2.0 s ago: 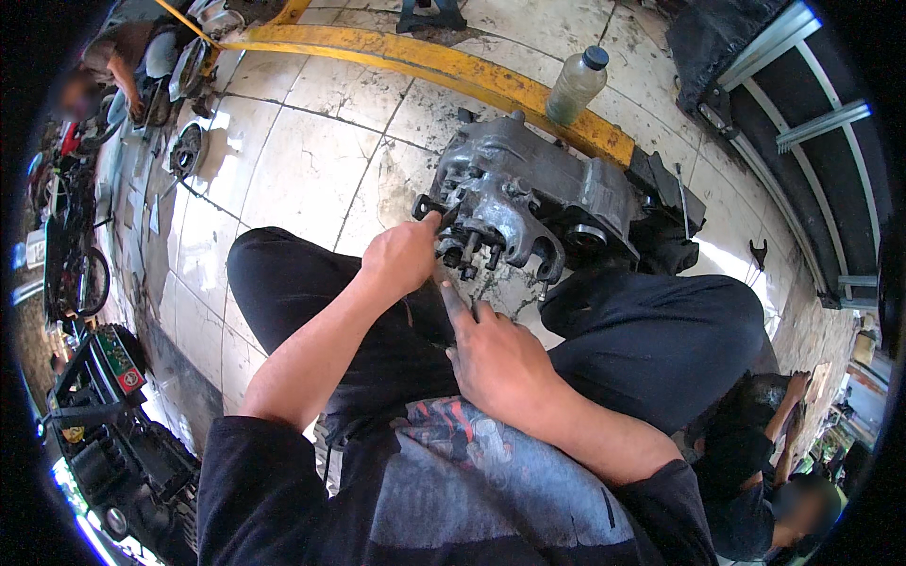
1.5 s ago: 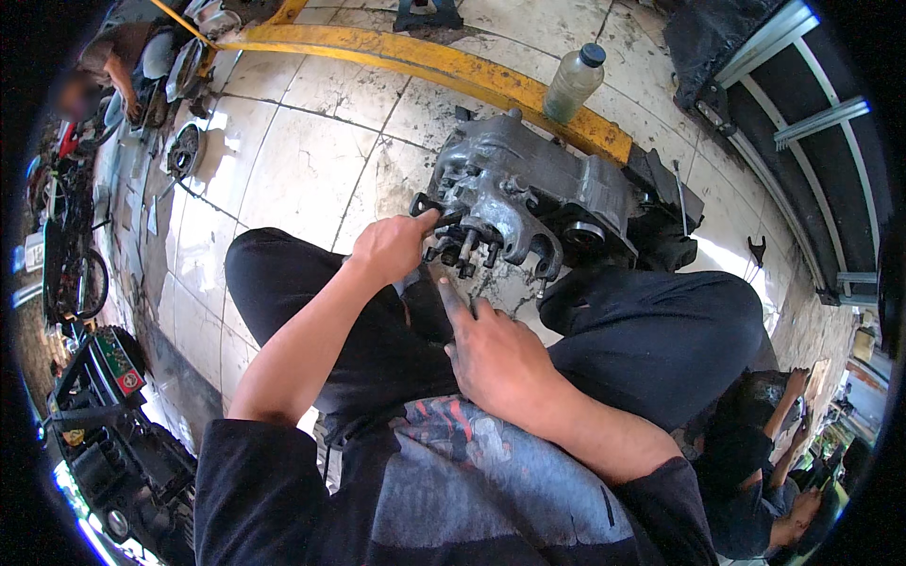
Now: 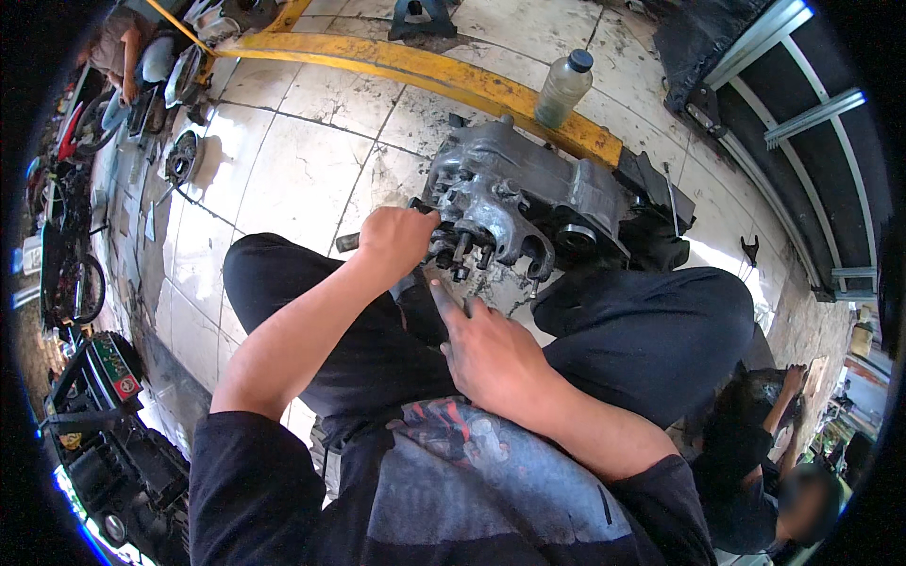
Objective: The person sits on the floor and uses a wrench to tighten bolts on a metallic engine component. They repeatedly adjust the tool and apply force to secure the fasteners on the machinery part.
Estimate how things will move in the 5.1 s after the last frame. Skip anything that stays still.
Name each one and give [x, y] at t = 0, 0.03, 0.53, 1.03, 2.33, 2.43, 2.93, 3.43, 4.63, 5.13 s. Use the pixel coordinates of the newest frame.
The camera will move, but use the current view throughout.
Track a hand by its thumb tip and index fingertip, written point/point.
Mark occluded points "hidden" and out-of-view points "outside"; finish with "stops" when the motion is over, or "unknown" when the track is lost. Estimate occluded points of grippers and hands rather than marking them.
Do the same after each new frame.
metal scraper with a dark handle: [392, 233] [392, 232] [396, 248] [382, 233] [389, 236] [394, 230] [389, 229] [414, 221] [461, 188] [458, 210]
left hand: [415, 232]/[425, 225] [416, 231]/[426, 225] [416, 245]/[422, 235] [405, 238]/[419, 227] [413, 234]/[419, 224] [409, 228]/[419, 214] [403, 234]/[426, 217] [409, 229]/[418, 212] [373, 91]/[376, 94] [376, 115]/[384, 113]
right hand: [450, 349]/[445, 285] [452, 348]/[446, 285] [449, 340]/[435, 290] [442, 351]/[432, 292] [449, 355]/[431, 303] [444, 356]/[424, 304] [449, 354]/[425, 302] [442, 360]/[420, 309] [477, 209]/[481, 197] [479, 224]/[460, 209]

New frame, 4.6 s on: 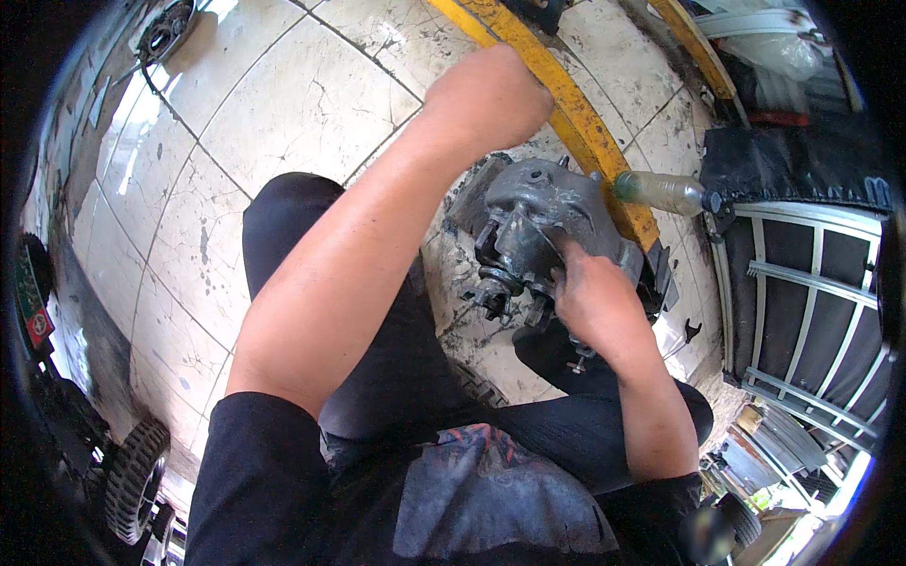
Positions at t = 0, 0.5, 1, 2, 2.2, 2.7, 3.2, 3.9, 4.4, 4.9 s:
metal scraper with a dark handle: [552, 243] [529, 255] [535, 249] [533, 248] [542, 250] [537, 260] [547, 262] [483, 332] [489, 331] [490, 337]
left hand: [533, 93]/[518, 88] [512, 118]/[511, 114] [515, 125]/[502, 117] [501, 152]/[496, 151] [502, 157]/[499, 156] [515, 166]/[519, 156] [508, 165]/[512, 155] [528, 287]/[498, 280] [522, 281]/[496, 281] [513, 289]/[493, 289]
right hand: [567, 279]/[565, 260] [554, 286]/[528, 252] [555, 272]/[539, 255] [568, 284]/[551, 262] [574, 270]/[570, 270] [564, 272]/[555, 269] [551, 318]/[551, 283] [480, 320]/[496, 310] [493, 321]/[486, 321] [486, 332]/[484, 327]

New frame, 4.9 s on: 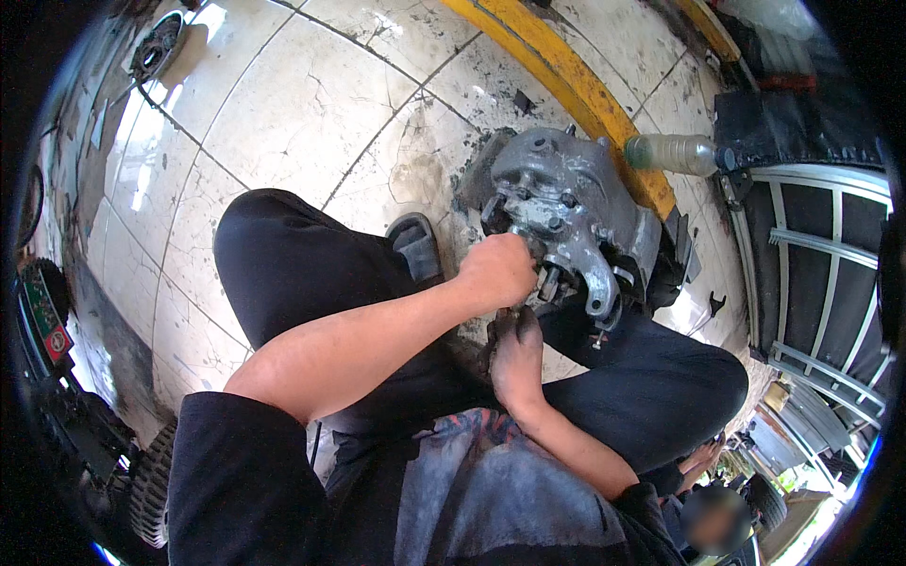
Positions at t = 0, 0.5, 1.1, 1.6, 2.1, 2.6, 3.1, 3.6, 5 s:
metal scraper with a dark handle: [505, 318] [507, 311] [518, 303] [517, 311] [518, 289] [519, 266] [519, 241] [482, 275] [490, 278]
left hand: [525, 266]/[505, 269] [519, 266]/[507, 263] [523, 268]/[504, 273] [522, 269]/[512, 274] [529, 271]/[515, 273] [526, 283]/[511, 279] [512, 258]/[505, 247] [500, 282]/[518, 261] [506, 278]/[510, 260]
right hand: [500, 313]/[499, 309] [504, 305]/[501, 304] [512, 319]/[512, 319] [510, 314]/[506, 319] [511, 324]/[502, 313] [498, 322]/[490, 316] [511, 347]/[524, 324] [538, 349]/[542, 329] [528, 351]/[534, 330]

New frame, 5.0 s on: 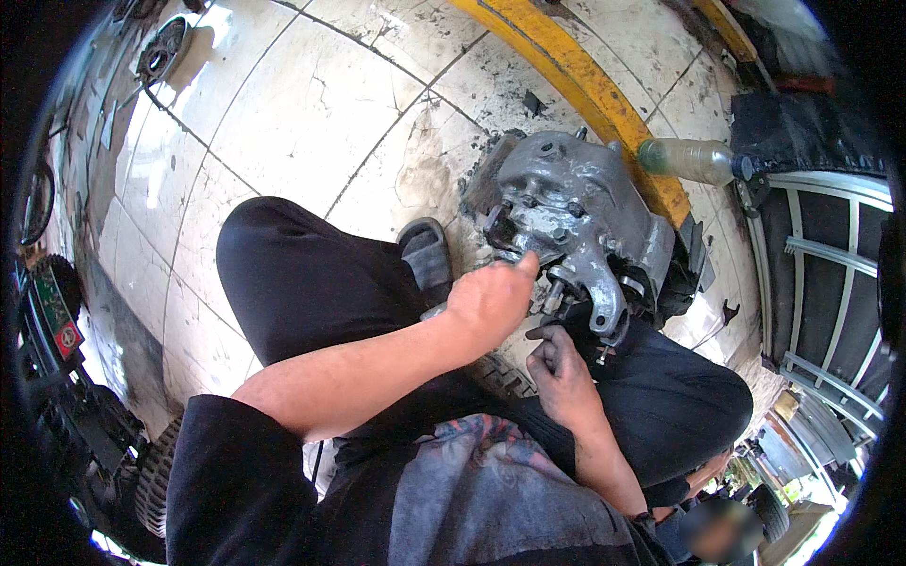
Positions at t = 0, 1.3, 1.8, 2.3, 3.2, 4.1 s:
metal scraper with a dark handle: [493, 286] [521, 224] [521, 233] [499, 248] [492, 243] [443, 200]
left hand: [509, 287]/[514, 267] [516, 242]/[502, 230] [497, 267]/[499, 236] [485, 279]/[509, 223] [502, 261]/[517, 217] [486, 226]/[508, 205]
right hand: [530, 361]/[538, 339] [523, 351]/[533, 335] [517, 352]/[531, 332] [517, 358]/[525, 339] [513, 358]/[523, 339] [509, 380]/[517, 353]

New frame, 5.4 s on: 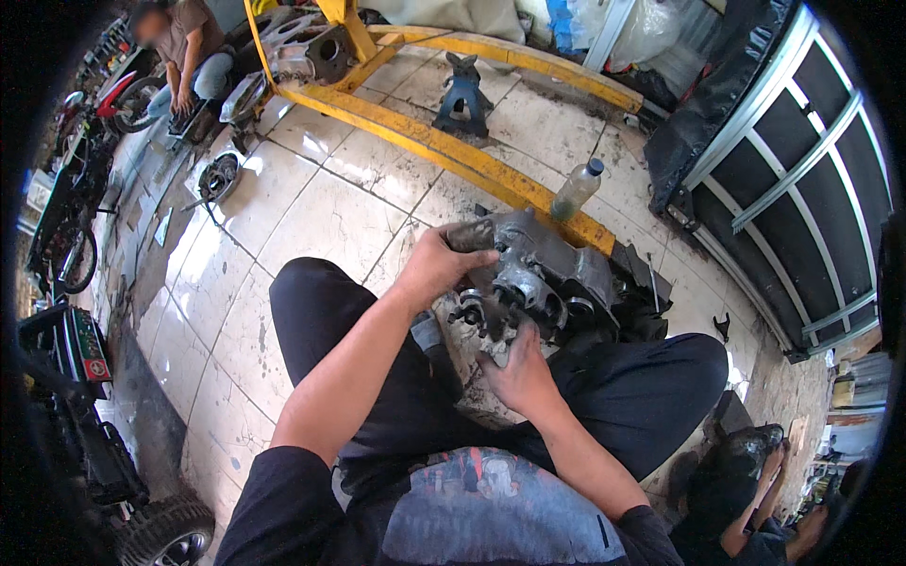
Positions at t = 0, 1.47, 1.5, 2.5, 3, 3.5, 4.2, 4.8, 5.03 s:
metal scraper with a dark handle: [464, 236] [541, 198] [536, 200] [503, 208] [497, 218] [516, 244] [511, 244] [504, 238] [496, 253]
left hand: [495, 256]/[488, 241] [458, 172]/[438, 165] [451, 181]/[430, 170] [459, 175]/[433, 179] [452, 173]/[436, 179] [471, 173]/[450, 177] stops
right hand: [486, 351]/[515, 317] [565, 210]/[563, 193] [559, 209]/[558, 194] [521, 205]/[517, 204] [530, 205]/[520, 205] [514, 243]/[530, 250] [532, 248]/[528, 242] [522, 227]/[525, 231] [501, 234]/[509, 240]

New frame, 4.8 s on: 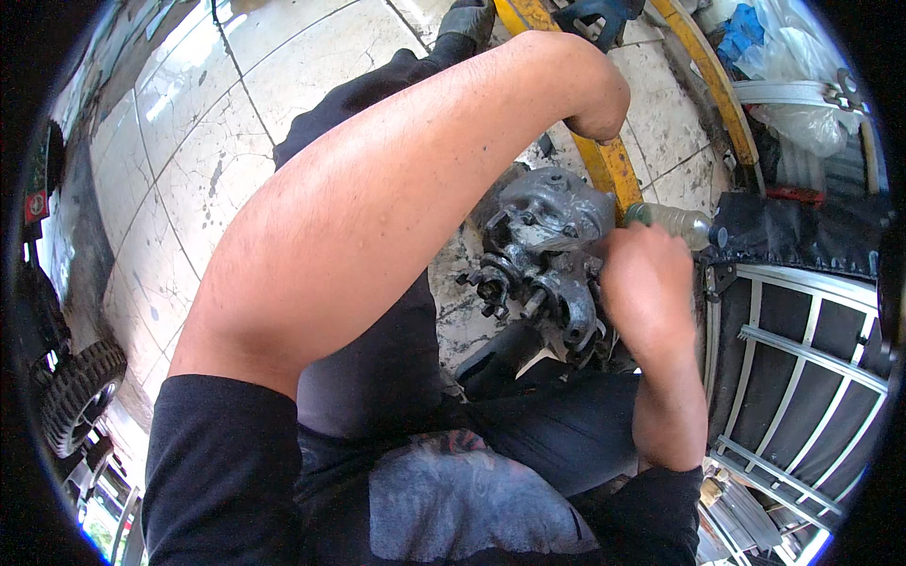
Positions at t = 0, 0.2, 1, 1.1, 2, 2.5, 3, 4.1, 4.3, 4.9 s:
metal scraper with a dark handle: [590, 248] [563, 248] [545, 236] [549, 237] [552, 235] [552, 248] [542, 240] [567, 257] [558, 256] [533, 248]
left hand: [605, 144]/[568, 117] [603, 144]/[576, 120] [590, 133]/[585, 122] [588, 133]/[584, 122] [591, 138]/[590, 132] [594, 138]/[588, 129] [595, 138]/[583, 128] [596, 151]/[570, 127] [602, 155]/[572, 126] [605, 152]/[576, 123]
right hand: [621, 257]/[618, 257] [585, 233]/[587, 242] [573, 228]/[576, 233] [577, 230]/[580, 233] [580, 222]/[586, 222] [576, 239]/[579, 237] [569, 263]/[569, 253] [590, 282]/[592, 276] [578, 274]/[579, 269] [564, 261]/[559, 257]

